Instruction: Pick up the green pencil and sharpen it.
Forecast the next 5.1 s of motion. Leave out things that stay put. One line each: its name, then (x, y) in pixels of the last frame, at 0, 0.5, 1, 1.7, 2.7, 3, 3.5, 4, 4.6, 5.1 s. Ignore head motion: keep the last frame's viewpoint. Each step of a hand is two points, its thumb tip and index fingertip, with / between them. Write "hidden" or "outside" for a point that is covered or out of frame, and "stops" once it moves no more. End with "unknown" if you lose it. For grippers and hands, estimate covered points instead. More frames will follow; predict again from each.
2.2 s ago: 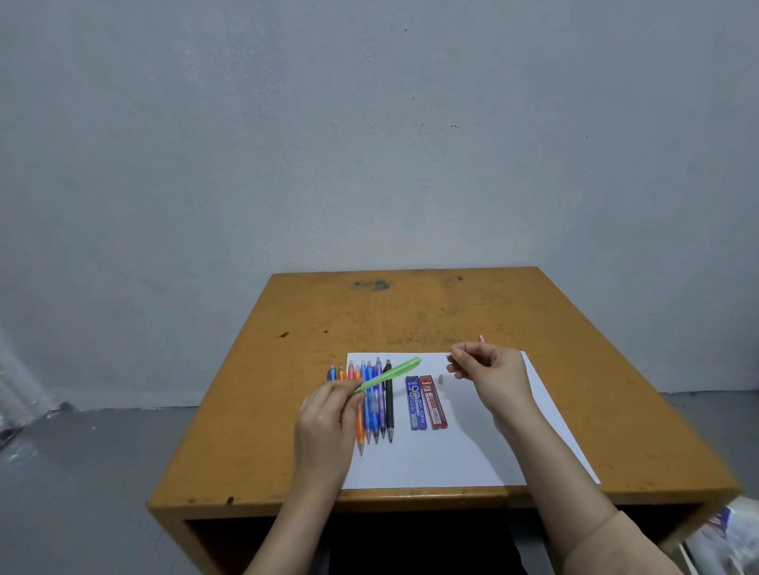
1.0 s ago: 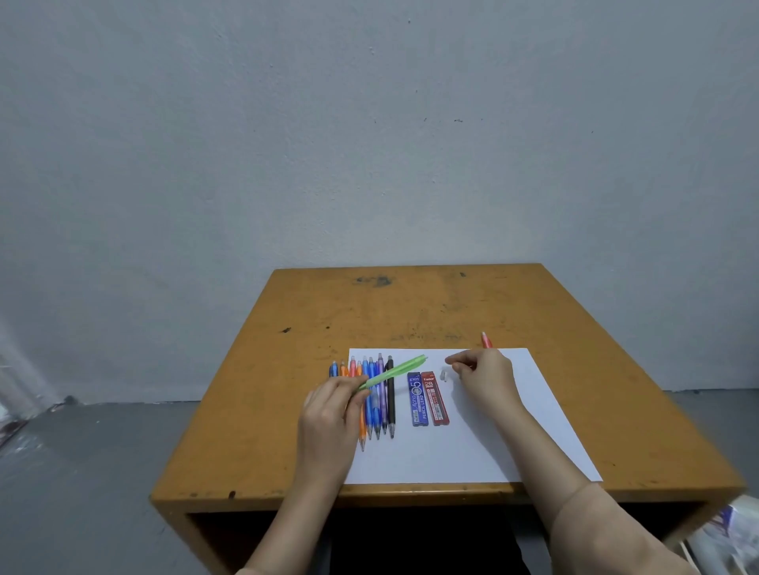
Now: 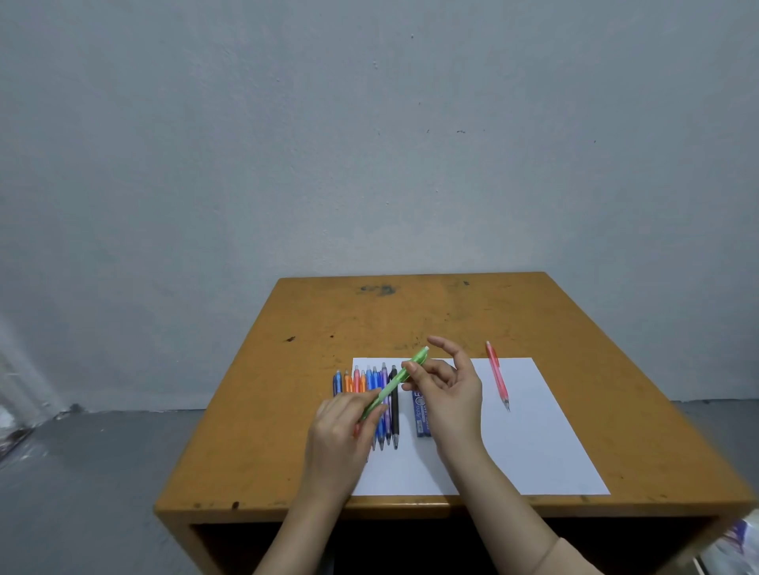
green mechanical pencil: (395, 382) (423, 376) (466, 408) (461, 415) (470, 424) stops
red lead refill case: (439, 408) (439, 408) (439, 408) (439, 408) (439, 408) (439, 408) (438, 406) (436, 405) (426, 393) (424, 395)
left hand: (385, 407)/(382, 391) (384, 402)/(380, 387) (346, 382)/(335, 367) (329, 393)/(304, 373) (332, 395)/(308, 377) (332, 395)/(308, 376) (331, 394)/(309, 375) (331, 395)/(309, 377) (377, 398)/(372, 378) (426, 416)/(410, 394)
right hand: (409, 363)/(426, 340) (433, 347)/(440, 324) (460, 370)/(458, 357) (465, 381)/(458, 373) (451, 364)/(448, 351) (435, 392)/(430, 362) (435, 421)/(417, 367) (428, 406)/(409, 375) (425, 388)/(417, 358) (421, 392)/(421, 363)

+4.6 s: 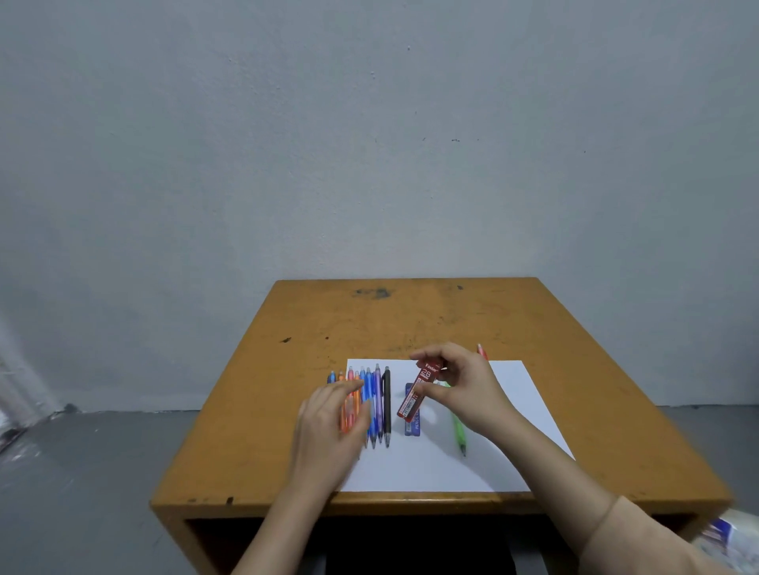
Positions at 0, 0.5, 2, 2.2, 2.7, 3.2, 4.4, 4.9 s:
red lead refill case: (417, 392) (415, 395) (416, 398) (416, 399) (426, 397) (438, 365) (431, 373) (430, 374)
left hand: (370, 397)/(365, 377) (416, 414)/(402, 394) (399, 411)/(397, 390) (400, 411)/(397, 389) (414, 412)/(410, 391) (409, 393)/(409, 376) (363, 371)/(403, 379) (371, 375)/(408, 383)
right hand: (417, 388)/(409, 359) (412, 392)/(413, 363) (452, 392)/(432, 387) (453, 389)/(433, 385) (434, 405)/(428, 383) (433, 376)/(424, 351) (453, 369)/(414, 355) (455, 370)/(418, 364)

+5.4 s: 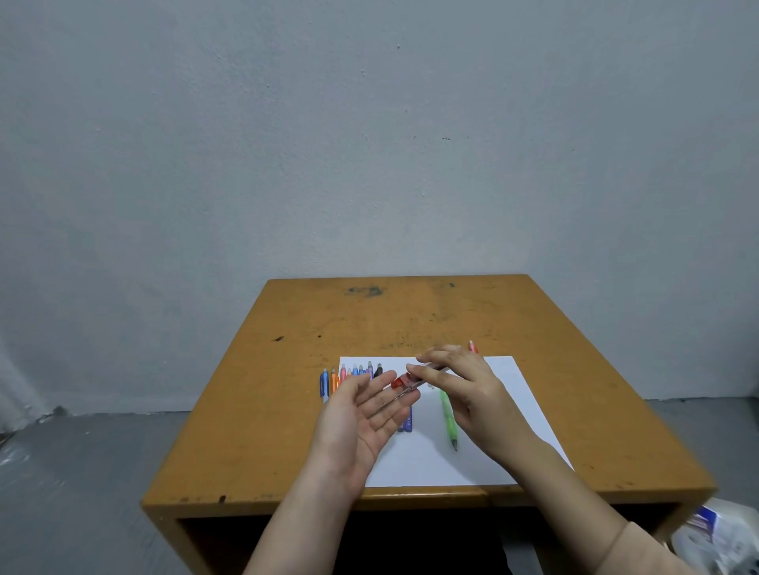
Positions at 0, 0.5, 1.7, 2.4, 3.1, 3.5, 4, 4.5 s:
red lead refill case: (423, 372) (430, 372) (444, 376) (457, 368) (439, 353) (435, 358) (428, 375) (420, 404)
thin pencil lead: hidden (399, 393) (400, 386) (384, 381) hidden hidden hidden hidden
left hand: (369, 374)/(400, 376) (385, 391)/(388, 395) (377, 379)/(384, 386) (352, 388)/(355, 391) (346, 407)/(343, 402) (345, 408)/(341, 404) (341, 407)/(338, 404) (339, 408)/(338, 405)
right hand: (451, 372)/(413, 358) (454, 373)/(421, 356) (464, 386)/(437, 363) (455, 378)/(443, 346) (424, 363)/(440, 314) (425, 355)/(433, 319) (431, 367)/(432, 338) (423, 387)/(425, 362)

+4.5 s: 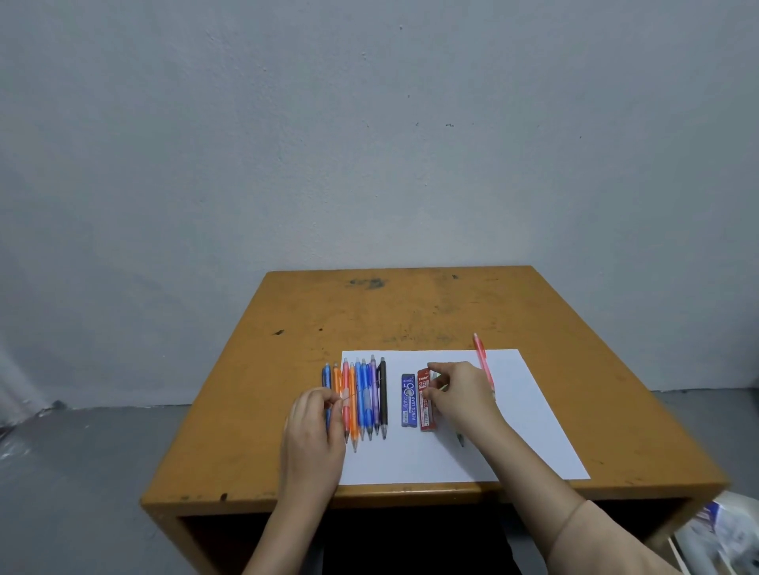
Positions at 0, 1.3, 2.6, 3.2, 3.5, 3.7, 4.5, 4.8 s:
green mechanical pencil: (459, 436) (454, 398) (457, 393) (451, 396) (450, 398) (449, 398) (440, 398) (439, 401)
left hand: (342, 404)/(341, 400) (350, 410)/(342, 402) (356, 412)/(350, 404) (356, 413)/(352, 405) stops
right hand: (428, 382)/(430, 356) (449, 388)/(453, 380) (410, 384)/(401, 382) (406, 392)/(395, 390) (402, 394)/(392, 392) (405, 394)/(394, 392) (399, 397)/(389, 395) (400, 400)/(389, 394)

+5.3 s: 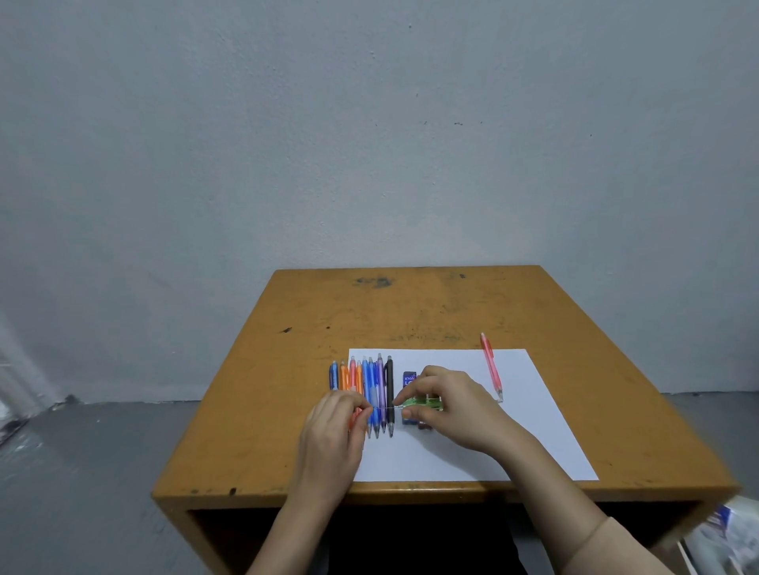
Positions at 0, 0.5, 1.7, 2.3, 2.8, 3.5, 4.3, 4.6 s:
green mechanical pencil: (442, 403) (437, 401) (409, 375) (392, 376) (391, 378) (392, 379) (399, 382) (399, 383)
tiny white pencil eraser: hidden hidden hidden hidden (448, 376) (450, 376) (436, 360) (436, 360)
left hand: (371, 410)/(369, 407) (377, 401)/(375, 370) (396, 410)/(390, 377) (378, 408)/(377, 386) (376, 409)/(373, 384) (376, 410)/(373, 386) (377, 412)/(379, 388) (376, 412)/(379, 390)
right hand: (397, 407)/(390, 400) (404, 398)/(395, 383) (428, 351)/(424, 337) (446, 351)/(444, 337) (447, 370)/(449, 363) (458, 376)/(450, 378) (446, 358)/(443, 355) (445, 360)/(441, 357)

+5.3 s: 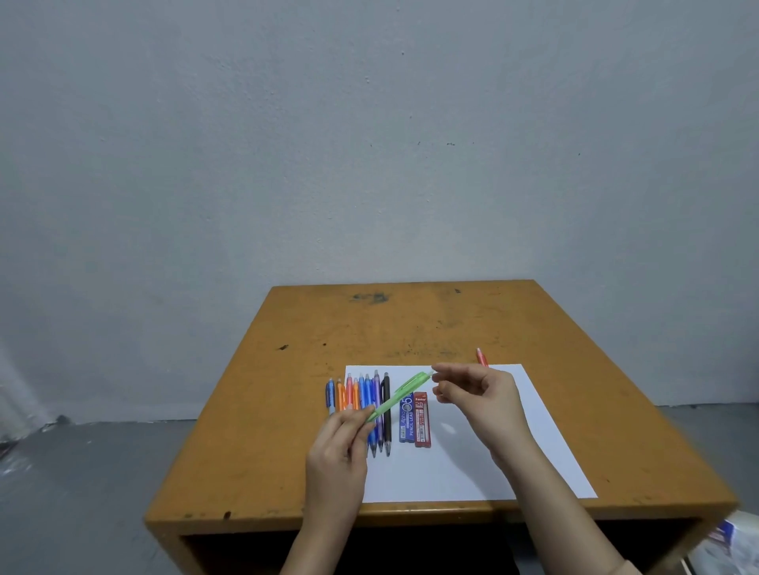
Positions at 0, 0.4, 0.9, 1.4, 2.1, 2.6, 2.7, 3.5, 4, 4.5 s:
green mechanical pencil: (395, 398) (394, 399) (395, 399) (396, 399) (395, 400) (394, 401) (396, 400) (436, 386) (444, 381) (446, 381)
small clear pencil cap: (438, 391) (438, 391) (436, 390) (433, 368) (433, 368) (428, 371) (429, 371) (481, 352) (489, 351) (492, 353)
left hand: (370, 430)/(371, 404) (371, 429)/(374, 407) (372, 428)/(376, 409) (372, 428)/(376, 407) (372, 429)/(375, 408) (373, 430)/(376, 407) (372, 432)/(374, 407) (416, 414)/(403, 420) (356, 374)/(418, 416) (354, 372)/(421, 414)
right hand: (444, 383)/(434, 367) (449, 386)/(437, 369) (442, 388)/(427, 384) (438, 372)/(434, 359) (439, 371)/(433, 358) (432, 375)/(430, 363) (432, 375)/(430, 362) (482, 341)/(466, 363) (479, 341)/(482, 363) (482, 341)/(486, 362)

